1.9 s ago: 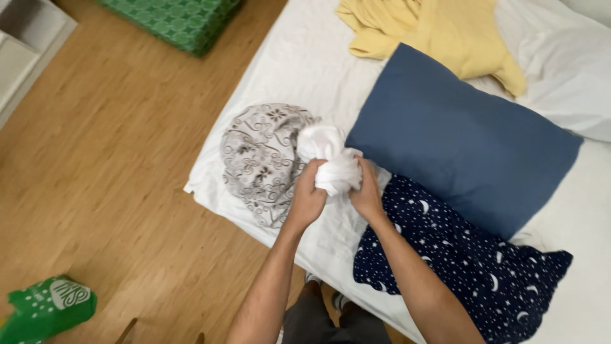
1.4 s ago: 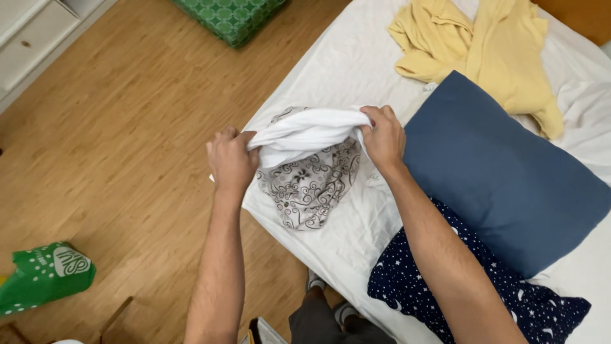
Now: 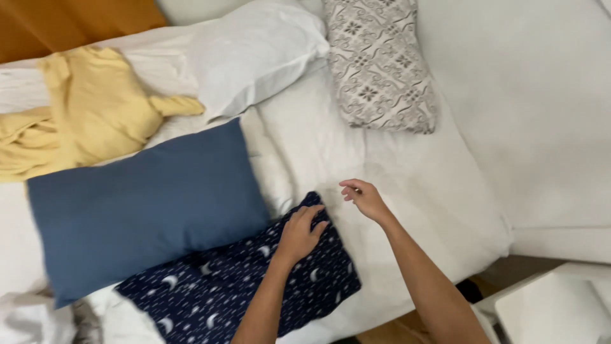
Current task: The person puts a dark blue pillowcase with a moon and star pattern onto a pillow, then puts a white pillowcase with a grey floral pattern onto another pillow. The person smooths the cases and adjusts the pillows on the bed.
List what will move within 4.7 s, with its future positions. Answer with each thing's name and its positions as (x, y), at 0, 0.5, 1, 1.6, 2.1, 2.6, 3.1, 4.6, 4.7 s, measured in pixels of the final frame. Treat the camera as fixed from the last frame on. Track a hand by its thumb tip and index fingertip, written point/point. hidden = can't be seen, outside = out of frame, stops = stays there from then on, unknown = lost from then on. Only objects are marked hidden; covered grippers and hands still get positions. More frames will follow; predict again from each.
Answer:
grey floral pillowcase: (380, 59) (380, 59) (387, 91) (420, 99) (497, 185) (431, 205) (467, 200) (483, 203) (484, 205)
cream pillow with green lettering: hidden hidden hidden hidden hidden hidden (439, 222) (468, 179) (469, 182)
left hand: (324, 226)/(320, 209) (368, 149)/(361, 135) (370, 127)/(353, 119) (394, 168)/(391, 142) (436, 156)/(460, 132) (402, 165)/(403, 149) (445, 160)/(429, 166) (386, 157)/(371, 135) (389, 157)/(363, 135)
right hand: (347, 190)/(341, 186) (397, 134)/(397, 130) (392, 124)/(388, 128) (415, 158)/(409, 167) (511, 134)/(502, 150) (428, 184)/(444, 153) (467, 201)/(474, 162) (552, 170)/(523, 153) (539, 168)/(520, 153)

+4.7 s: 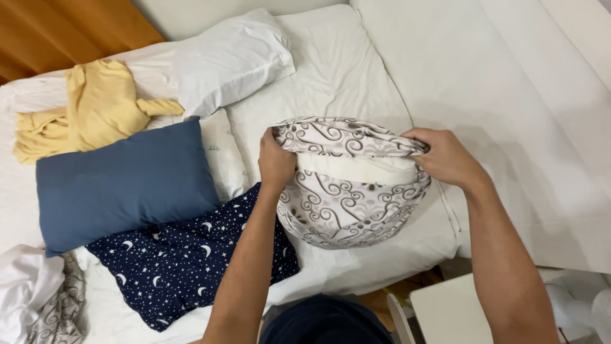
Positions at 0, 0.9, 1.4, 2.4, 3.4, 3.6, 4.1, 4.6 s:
grey floral pillowcase: (347, 189) (356, 229) (357, 219) (346, 203) (329, 212) (333, 215) (344, 219) (343, 216)
cream pillow with green lettering: (355, 169) (363, 189) (305, 186) (301, 175) (287, 187) (291, 188) (304, 187) (302, 183)
left hand: (287, 146)/(268, 127) (318, 172)/(320, 155) (384, 173)/(364, 148) (339, 152)/(335, 148) (315, 172)/(313, 162) (312, 177)/(318, 170) (355, 176)/(357, 166) (353, 154)/(348, 149)
right hand: (412, 156)/(398, 142) (415, 159)/(402, 151) (369, 148)/(365, 136) (385, 118)/(380, 124) (358, 159)/(347, 149) (367, 165)/(358, 161) (381, 132)/(347, 143) (356, 172)/(358, 157)

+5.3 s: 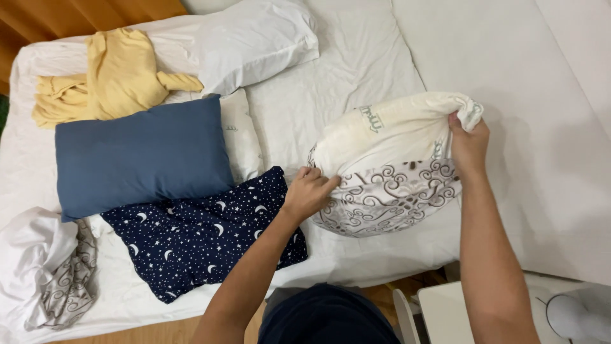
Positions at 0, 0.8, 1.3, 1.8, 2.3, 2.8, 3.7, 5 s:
grey floral pillowcase: (384, 199) (403, 177) (320, 224) (310, 227) (317, 226) (319, 223) (325, 226) (312, 231)
cream pillow with green lettering: (391, 134) (440, 74) (312, 121) (295, 134) (295, 143) (293, 139) (286, 150) (285, 138)
left hand: (329, 198)/(336, 173) (370, 150)/(387, 135) (288, 157)/(288, 144) (303, 182)/(298, 162) (281, 190)/(289, 178) (334, 169)/(336, 149) (322, 168)/(327, 167) (321, 162)/(323, 154)
right hand: (453, 114)/(455, 106) (453, 143)/(434, 132) (329, 151)/(321, 141) (312, 171)/(299, 159) (335, 175)/(337, 163) (335, 177)/(332, 172) (351, 179)/(344, 150) (314, 201)/(311, 201)

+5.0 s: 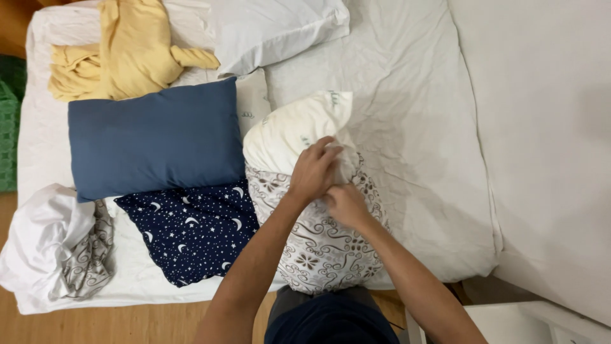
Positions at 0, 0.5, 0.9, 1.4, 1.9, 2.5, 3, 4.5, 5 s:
grey floral pillowcase: (321, 237) (326, 232) (323, 240) (321, 240) (330, 243) (330, 239) (334, 243) (335, 240) (329, 240)
cream pillow with green lettering: (298, 136) (312, 137) (318, 137) (320, 137) (336, 135) (352, 143) (340, 137) (328, 139) (298, 143)
left hand: (336, 164)/(338, 156) (286, 191)/(279, 177) (312, 197)/(316, 182) (301, 198)/(296, 174) (313, 196)/(319, 182) (317, 194)/(306, 171) (319, 198)/(314, 196) (331, 205)/(331, 188) (299, 205)/(308, 198)
right hand: (326, 204)/(322, 203) (347, 181)/(342, 174) (317, 200)/(310, 173) (330, 191)/(318, 176) (323, 179)/(304, 160) (367, 171)/(348, 165) (342, 181)/(324, 169) (313, 189)/(303, 189) (338, 207)/(329, 186)

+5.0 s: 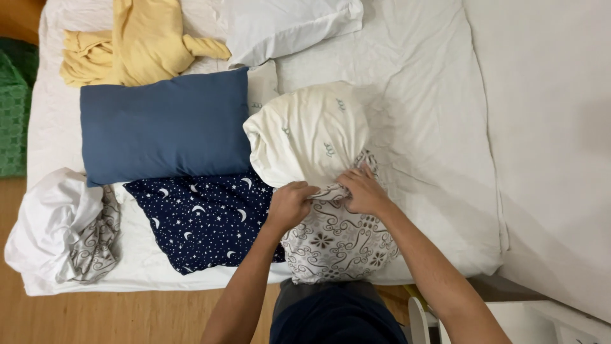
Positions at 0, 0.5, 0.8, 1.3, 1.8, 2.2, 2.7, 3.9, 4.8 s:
grey floral pillowcase: (336, 234) (330, 231) (336, 237) (332, 236) (328, 238) (319, 237) (319, 239) (335, 236) (344, 240)
cream pillow with green lettering: (307, 136) (298, 130) (300, 131) (295, 131) (269, 132) (251, 132) (269, 136) (314, 151) (323, 146)
left hand: (307, 198)/(316, 191) (309, 198)/(308, 177) (330, 200)/(329, 188) (297, 196)/(303, 185) (301, 180)/(313, 174) (276, 159)/(277, 150) (300, 142)/(303, 134) (309, 210)/(307, 196) (333, 211)/(328, 196)
right hand: (345, 201)/(336, 180) (342, 189)/(337, 179) (339, 196)/(338, 190) (344, 179)/(341, 168) (335, 186)/(334, 171) (325, 202)/(324, 178) (338, 215)/(321, 207) (347, 211)/(340, 209) (349, 209)/(335, 200)

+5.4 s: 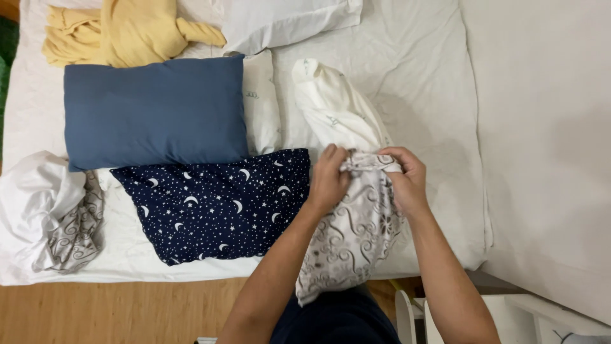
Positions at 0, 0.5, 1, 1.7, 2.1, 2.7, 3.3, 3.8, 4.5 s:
grey floral pillowcase: (351, 225) (338, 240) (338, 251) (328, 244) (329, 237) (340, 231) (334, 255) (327, 250) (304, 256)
cream pillow with green lettering: (339, 113) (344, 134) (339, 141) (313, 144) (310, 142) (311, 135) (302, 153) stops
left hand: (346, 168)/(348, 156) (334, 201)/(338, 184) (332, 235)/(343, 206) (325, 224)/(327, 189) (312, 200)/(314, 195) (297, 164)/(305, 142) (337, 199)/(333, 160) (303, 185)/(307, 171) (306, 194)/(300, 166)
right hand: (383, 166)/(380, 155) (368, 208)/(357, 195) (341, 229)/(344, 222) (356, 202)/(353, 196) (343, 191)/(338, 184) (356, 179)/(358, 155) (335, 177)/(327, 162) (328, 190)/(327, 174) (303, 203)/(314, 164)

